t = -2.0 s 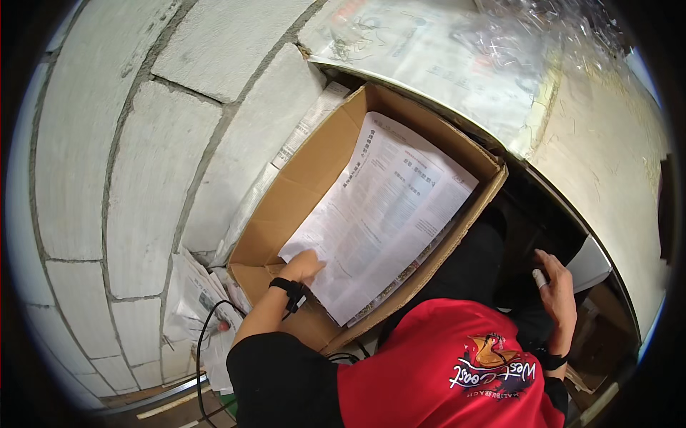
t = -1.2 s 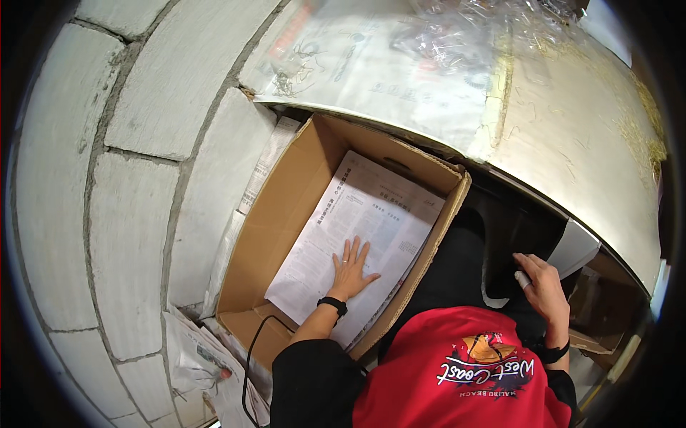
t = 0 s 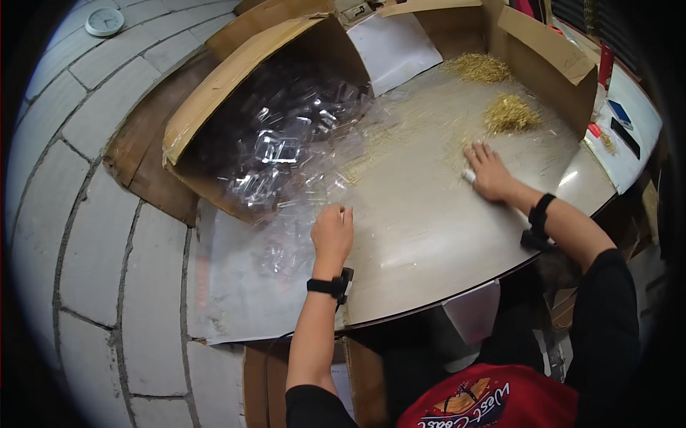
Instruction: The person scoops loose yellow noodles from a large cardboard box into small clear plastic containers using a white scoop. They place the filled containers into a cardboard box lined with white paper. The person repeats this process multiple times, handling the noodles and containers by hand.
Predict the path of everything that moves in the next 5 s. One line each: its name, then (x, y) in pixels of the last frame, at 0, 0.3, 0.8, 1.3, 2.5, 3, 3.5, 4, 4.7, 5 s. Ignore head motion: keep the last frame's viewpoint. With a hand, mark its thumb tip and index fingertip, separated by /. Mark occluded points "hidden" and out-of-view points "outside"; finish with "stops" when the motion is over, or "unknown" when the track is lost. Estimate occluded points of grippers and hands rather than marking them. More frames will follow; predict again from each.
small clear plastic container: (334, 203) (354, 192) (404, 257) (434, 347) (474, 340) (465, 347) (454, 345) (459, 347) (476, 338) (478, 338)
left hand: (349, 212)/(338, 214) (363, 196)/(343, 192) (370, 266)/(388, 241) (412, 346)/(423, 337) (458, 330)/(471, 326) (455, 341)/(460, 334) (447, 338)/(452, 334) (449, 337)/(458, 332) (459, 326)/(470, 323) (462, 324)/(473, 319)
right hand: (465, 173)/(468, 149) (489, 159)/(491, 138) (452, 204)/(457, 174) (434, 208)/(433, 180) (502, 332)/(488, 325) (404, 314)/(389, 303) (452, 238)/(439, 219) (490, 205)/(469, 189) (426, 270)/(413, 252) (496, 321)/(481, 310)

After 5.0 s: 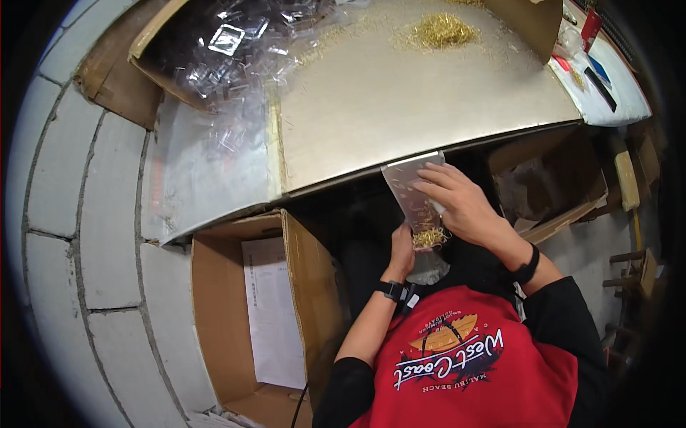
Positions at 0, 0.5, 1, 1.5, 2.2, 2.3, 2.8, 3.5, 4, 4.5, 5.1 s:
small clear plastic container: (428, 238) (425, 255) (416, 242) (418, 248) (419, 250) (419, 250) (414, 252) (407, 244) (409, 252) (404, 242) (412, 234)
left hand: (409, 219)/(422, 216) (409, 237)/(419, 238) (385, 222)/(410, 221) (401, 234)/(411, 229) (407, 234)/(417, 232) (403, 235)/(414, 232) (385, 231)/(409, 225) (398, 245)/(401, 226) (389, 243)/(401, 231) (379, 232)/(394, 223) (387, 227)/(401, 218)
right hand: (442, 201)/(423, 184) (447, 236)/(437, 218) (420, 270)/(406, 245) (446, 244)/(440, 222) (432, 244)/(427, 234) (431, 243)/(426, 229) (423, 273)/(411, 236) (432, 260)/(432, 252) (428, 253)/(424, 241) (430, 249)/(418, 225) (434, 216)/(429, 220)

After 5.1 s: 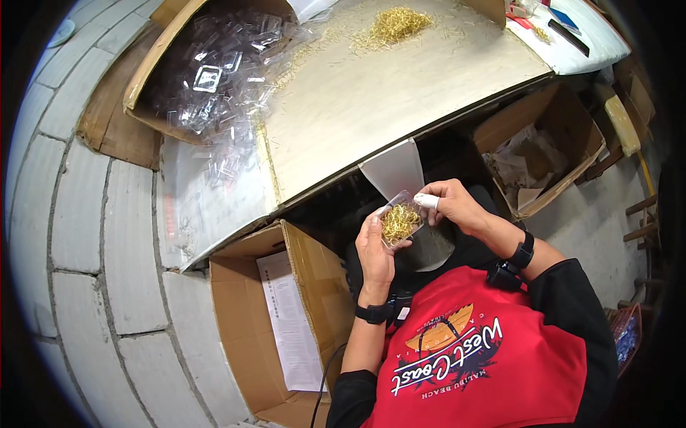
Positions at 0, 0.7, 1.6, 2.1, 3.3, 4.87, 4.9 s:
small clear plastic container: (400, 220) (406, 220) (405, 223) (392, 211) (348, 198) (241, 252) (241, 257)
left hand: (374, 218)/(388, 208) (386, 215)/(397, 206) (385, 218)/(396, 209) (367, 212)/(379, 201) (326, 191)/(340, 185) (222, 248)/(233, 242) (224, 252)/(234, 247)
right hand: (418, 200)/(415, 205) (420, 206)/(415, 199) (418, 205)/(416, 198) (417, 237)/(409, 227) (357, 184)/(352, 152) (387, 139)/(366, 114) (396, 136)/(376, 111)

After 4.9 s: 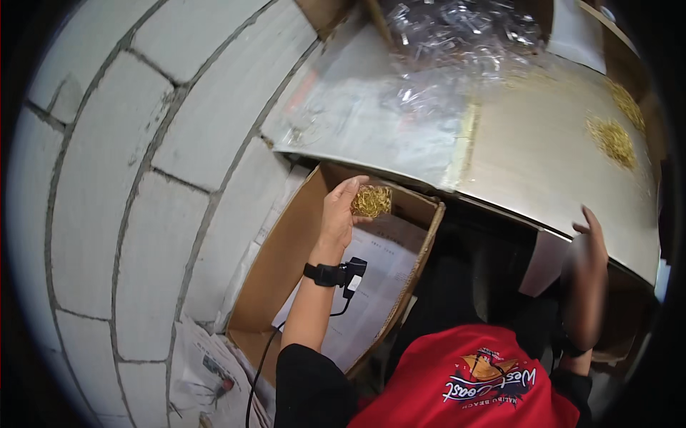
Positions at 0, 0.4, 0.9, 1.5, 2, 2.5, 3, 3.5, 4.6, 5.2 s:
small clear plastic container: (371, 200) (412, 246) hidden hidden hidden hidden hidden hidden hidden hidden
small clear plastic container: hidden hidden hidden hidden hidden (450, 99) (488, 146) (487, 135) (511, 297) (506, 301)
heap of golden noodle-like pieces: (613, 141) (613, 141) (613, 141) (617, 144) (642, 172) stops
left hand: (359, 181)/(370, 183) (401, 230)/(403, 231) (399, 241)/(401, 237) (353, 200)/(354, 196) (421, 124)/(422, 123) (444, 97)/(436, 93) (476, 134)/(476, 126) (476, 129)/(478, 123) (511, 273)/(518, 282) (505, 275)/(512, 287)
right hand: (580, 239)/(587, 210) (575, 236)/(576, 207) (590, 209)/(594, 191) (618, 144)/(625, 132) (609, 125)/(612, 114) (563, 156)/(563, 133) (554, 166)/(557, 143) (545, 144)/(545, 120) (547, 247)/(554, 222) (583, 268)/(583, 247)

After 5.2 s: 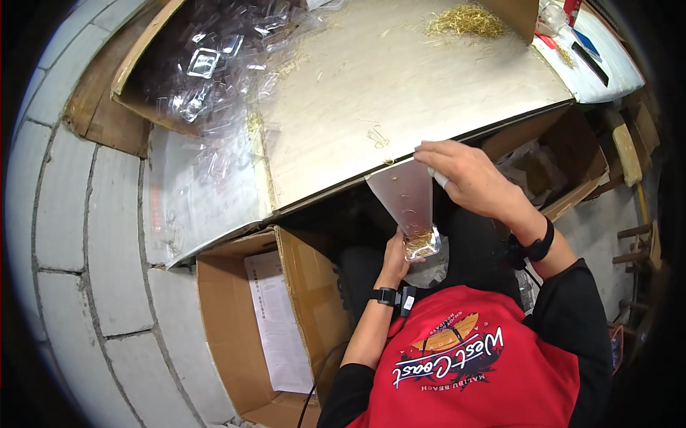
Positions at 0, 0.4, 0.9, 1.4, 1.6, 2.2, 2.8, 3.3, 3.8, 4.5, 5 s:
small clear plastic container: (421, 243) (418, 240) (420, 246) (419, 243) (422, 241) (425, 239) (416, 254) (410, 242) (409, 241) (395, 255) (406, 252)
left hand: (400, 224)/(419, 227) (395, 225)/(409, 223) (407, 233)/(418, 229) (404, 229)/(417, 227) (405, 224)/(418, 224) (406, 225)/(421, 222) (402, 237)/(417, 239) (388, 228)/(403, 225) (383, 233)/(402, 224) (378, 243)/(386, 238) (387, 237)/(403, 239)
right hand: (443, 171)/(422, 155) (449, 209)/(435, 198) (452, 226)/(441, 216) (439, 251)/(424, 244) (415, 181)/(397, 167) (425, 167)/(405, 147) (461, 234)/(445, 225) (428, 261)/(409, 240) (424, 263)/(405, 244) (425, 255)/(412, 244) (396, 141)/(385, 121)

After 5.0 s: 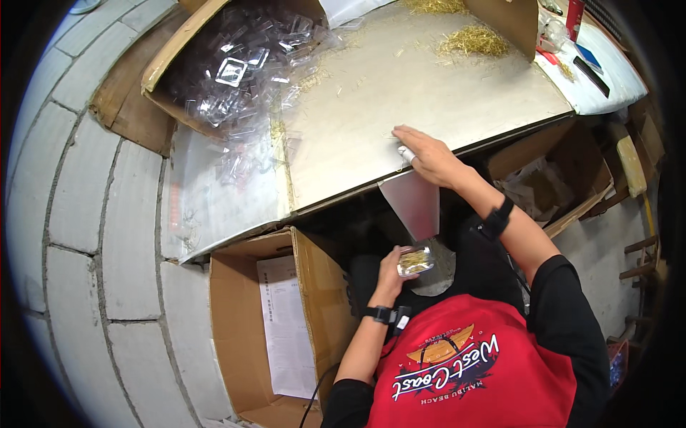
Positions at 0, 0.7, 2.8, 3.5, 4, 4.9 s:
small clear plastic container: hidden hidden (316, 177) (318, 181) (313, 177) (434, 255)
left hand: (397, 246)/(413, 248) (409, 248)/(423, 251) (266, 284)/(267, 284) (281, 155)/(273, 152) (286, 153)/(283, 155) (410, 231)/(423, 231)
right hand: (407, 152)/(398, 134) (459, 239)/(448, 227) (405, 35)/(410, 28) (329, 84)/(327, 67) (355, 125)/(348, 106) (407, 178)/(393, 154)

